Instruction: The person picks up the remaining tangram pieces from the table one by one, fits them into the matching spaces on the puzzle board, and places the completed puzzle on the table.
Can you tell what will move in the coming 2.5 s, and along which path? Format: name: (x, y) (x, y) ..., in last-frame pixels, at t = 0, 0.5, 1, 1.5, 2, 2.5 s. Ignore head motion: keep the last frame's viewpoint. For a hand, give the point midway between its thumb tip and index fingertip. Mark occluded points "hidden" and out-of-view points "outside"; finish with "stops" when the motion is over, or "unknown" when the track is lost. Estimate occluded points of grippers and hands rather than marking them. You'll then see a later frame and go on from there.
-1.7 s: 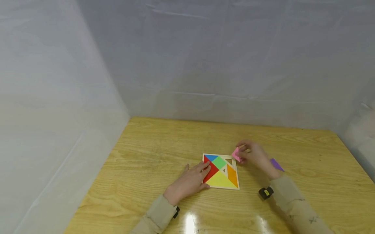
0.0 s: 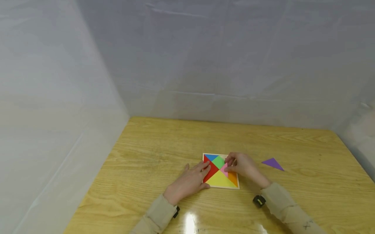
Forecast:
right hand: (219, 165) (220, 165) (220, 166) (222, 162) (230, 158) unknown

